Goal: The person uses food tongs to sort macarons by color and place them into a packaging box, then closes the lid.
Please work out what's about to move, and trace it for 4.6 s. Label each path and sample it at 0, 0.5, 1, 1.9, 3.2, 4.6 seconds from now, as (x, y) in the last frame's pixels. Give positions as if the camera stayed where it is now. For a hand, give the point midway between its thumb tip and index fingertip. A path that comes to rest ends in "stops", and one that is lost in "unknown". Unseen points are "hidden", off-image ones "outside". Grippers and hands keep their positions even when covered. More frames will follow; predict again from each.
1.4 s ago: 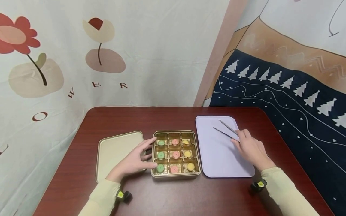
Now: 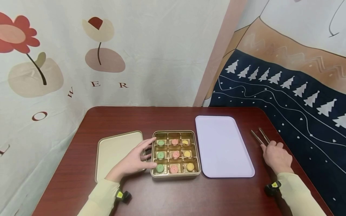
right hand: (265, 149) (264, 149) (265, 148) (248, 131) (154, 139) (143, 147)

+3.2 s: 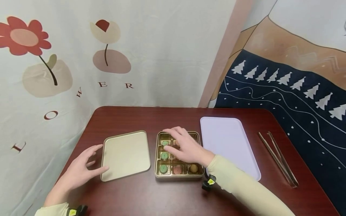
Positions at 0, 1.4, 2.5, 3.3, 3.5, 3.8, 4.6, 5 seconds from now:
square gold tin lid: (126, 155) (126, 156) (120, 152) (132, 149) (137, 148) (139, 148) (168, 147) (179, 148)
left hand: (100, 157) (103, 157) (91, 151) (102, 145) (107, 145) (110, 145) (141, 142) (153, 142)
right hand: (159, 140) (147, 147) (148, 146) (150, 142) (152, 141) (156, 141) (185, 141) (196, 143)

